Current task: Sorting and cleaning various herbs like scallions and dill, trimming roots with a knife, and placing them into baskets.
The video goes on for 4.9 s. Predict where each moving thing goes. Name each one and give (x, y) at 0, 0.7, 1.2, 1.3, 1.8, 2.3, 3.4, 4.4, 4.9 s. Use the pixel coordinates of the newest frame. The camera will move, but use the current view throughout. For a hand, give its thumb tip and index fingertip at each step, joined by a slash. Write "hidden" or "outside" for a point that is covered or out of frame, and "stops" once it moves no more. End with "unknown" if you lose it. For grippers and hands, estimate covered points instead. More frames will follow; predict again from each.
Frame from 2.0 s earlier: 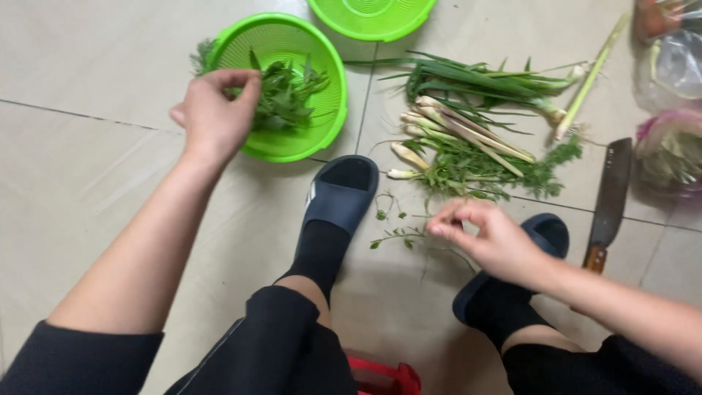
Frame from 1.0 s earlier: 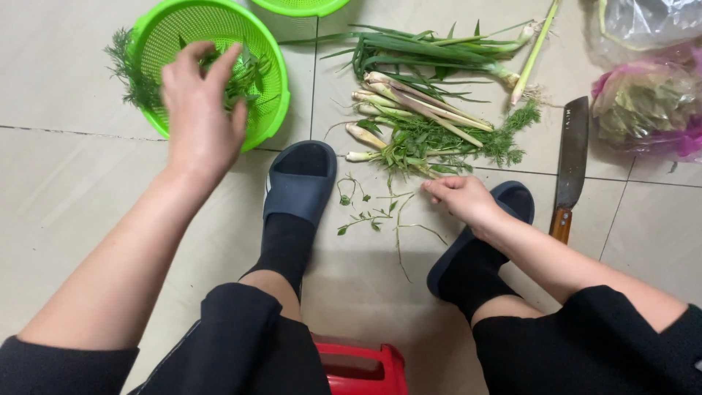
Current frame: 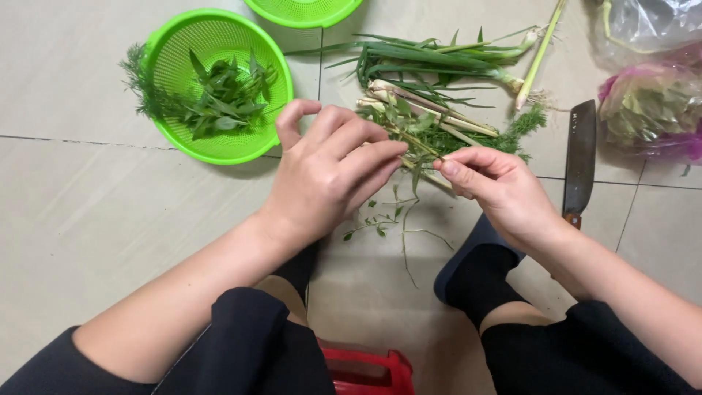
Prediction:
long leafy herb sprig: (415, 140) (407, 149) (414, 142) (415, 145) (398, 174) (397, 177) (406, 161) (397, 170) (395, 176)
left hand: (404, 151)/(399, 145) (401, 148)/(395, 146) (289, 74)/(292, 73) (248, 68)/(253, 66) (364, 162)/(387, 159) (367, 153)/(358, 158) (346, 134)/(351, 128) (355, 140)/(355, 130) (368, 141)/(361, 139)
right hand: (447, 167)/(442, 167) (430, 179)/(418, 181) (431, 190)/(430, 187) (432, 193)/(431, 189) (426, 200)/(423, 192) (424, 196)/(426, 193) (437, 195)/(437, 188) (437, 201)/(436, 195) (434, 208)/(434, 201)

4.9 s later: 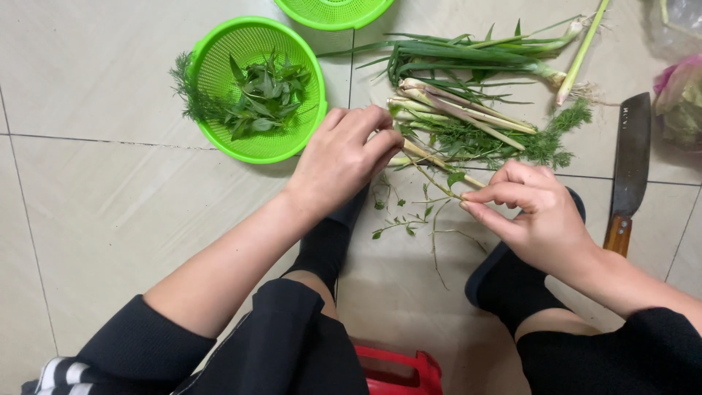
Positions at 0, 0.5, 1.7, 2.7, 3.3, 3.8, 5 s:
long leafy herb sprig: (428, 176) (432, 172) (428, 164) (434, 170) (430, 164) (451, 153) (439, 158)
left hand: (400, 140)/(394, 138) (402, 131)/(392, 130) (380, 132)/(384, 130) (400, 141)/(400, 132) (373, 128)/(373, 129) (287, 128)/(258, 68) (407, 165)/(413, 157)
right hand: (468, 208)/(468, 201) (469, 210)/(468, 205) (468, 203)/(467, 199) (476, 214)/(476, 217) (476, 199)/(475, 200) (487, 193)/(480, 191) (463, 191)/(453, 193)

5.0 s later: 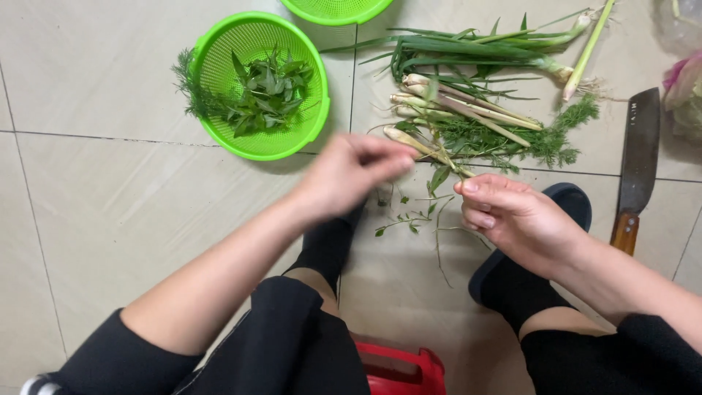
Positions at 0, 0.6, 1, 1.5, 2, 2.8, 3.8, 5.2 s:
long leafy herb sprig: (443, 156) (431, 175) (404, 280) stops
slender leafy herb sprig: hidden hidden hidden hidden (440, 138) (439, 165) (435, 154) (422, 273)
left hand: (412, 164)/(418, 155) (392, 158)/(396, 155) (260, 94)/(241, 91) (256, 99)/(253, 61) (328, 110)/(330, 102) (432, 164)/(441, 169) (411, 171)/(422, 179) (293, 99)/(294, 95)
right hand: (467, 189)/(458, 192) (455, 206)/(452, 209) (449, 300)/(447, 289) (449, 166)/(450, 164) (426, 143)/(427, 150) (463, 112)/(459, 116) (484, 106)/(482, 102) (427, 296)/(432, 285)

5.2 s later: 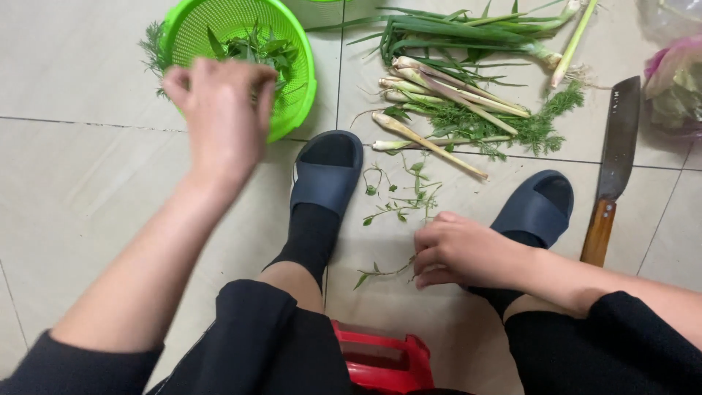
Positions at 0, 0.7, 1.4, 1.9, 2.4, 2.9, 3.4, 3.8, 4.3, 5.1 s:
slender leafy herb sprig: (410, 266) (389, 267) stops
small leafy herb sprig: hidden hidden (422, 164) (414, 197) (413, 189) (389, 193) (377, 221) (307, 133) (258, 68) hidden
small dill sprig: hidden hidden hidden hidden hidden hidden hidden hidden (419, 103) (424, 172)
left hand: (274, 84)/(276, 79) (359, 167)/(362, 165) (275, 84)/(220, 64) (387, 144)/(391, 139) (416, 180)/(421, 175) (377, 150)/(376, 145) (381, 187)/(381, 181) (277, 87)/(278, 89) (252, 82)/(263, 61) (429, 139)/(445, 146)
right hand: (415, 288)/(419, 277) (414, 196)/(413, 190) (403, 161)/(406, 147) (436, 135)/(428, 137) (442, 135)/(438, 132) (420, 163)/(416, 159) (396, 173)/(392, 167) (405, 218)/(397, 200) (395, 96)/(408, 82) (445, 122)/(442, 126)

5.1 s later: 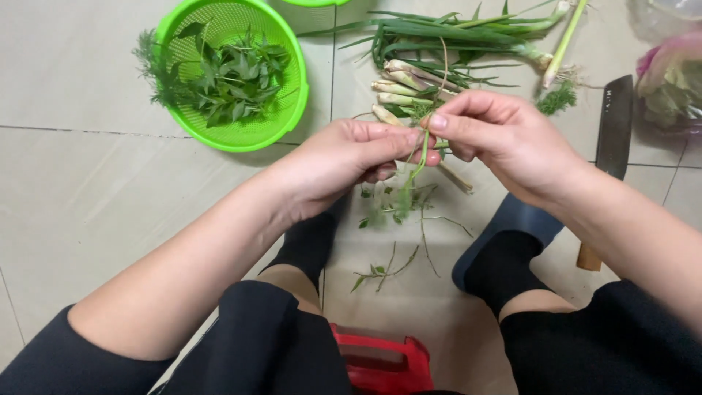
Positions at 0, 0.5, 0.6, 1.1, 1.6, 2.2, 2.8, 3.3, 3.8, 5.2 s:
small dill sprig: (415, 173) (409, 179) (405, 181) (333, 144) (348, 178) (332, 185) (345, 181) (359, 240) hidden hidden
large dill plant: (553, 103) (553, 103) (553, 103) (553, 103) (553, 103) (508, 108) (532, 191) (479, 208) (492, 210) (499, 207)
left hand: (418, 141)/(435, 147) (425, 148)/(431, 165) (417, 151)/(431, 156) (340, 97)/(349, 95) (358, 108)/(370, 109) (346, 119)/(358, 118) (377, 116)/(390, 126) (449, 152)/(457, 153) (450, 163)/(452, 155) (429, 142)/(439, 152)
right hand: (434, 124)/(431, 128) (440, 143)/(432, 136) (437, 152)/(433, 142) (464, 190)/(460, 173) (409, 122)/(420, 110) (429, 122)/(440, 113) (592, 103)/(580, 85) (458, 163)/(449, 166) (459, 153)/(455, 157) (456, 158)/(437, 158)

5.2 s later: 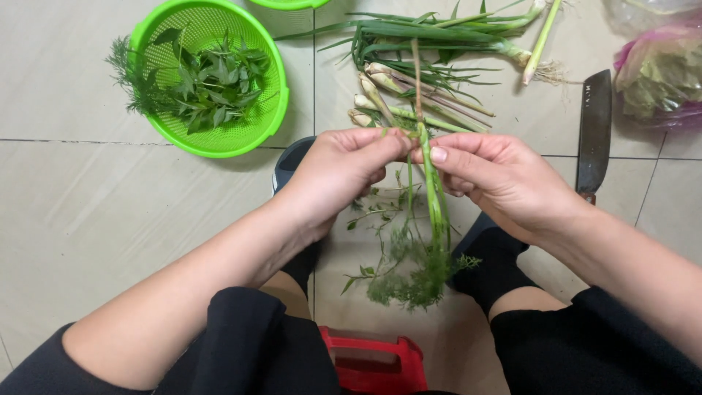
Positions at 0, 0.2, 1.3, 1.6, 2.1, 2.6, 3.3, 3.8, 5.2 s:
large dill plant: (434, 203) (432, 199) (392, 208) (372, 210) (381, 221) (297, 168) (175, 98) (177, 108) (194, 108)
thin dill sprig: hidden hidden hidden hidden (430, 132) (430, 132) (430, 132) (442, 131) (395, 198)
left hand: (407, 141)/(418, 149) (395, 146)/(404, 154) (419, 168)/(426, 189) (409, 167)/(409, 194) (419, 161)/(430, 178) (410, 180)/(418, 176) (258, 62)/(262, 66) (270, 103)/(253, 43) (381, 176)/(382, 169)
right hand: (435, 156)/(417, 156) (446, 141)/(425, 144) (431, 153)/(415, 151) (425, 167)/(412, 163) (436, 159)/(425, 156) (447, 150)/(428, 154) (445, 154)/(444, 149) (441, 144)/(446, 143) (430, 128)/(430, 112)

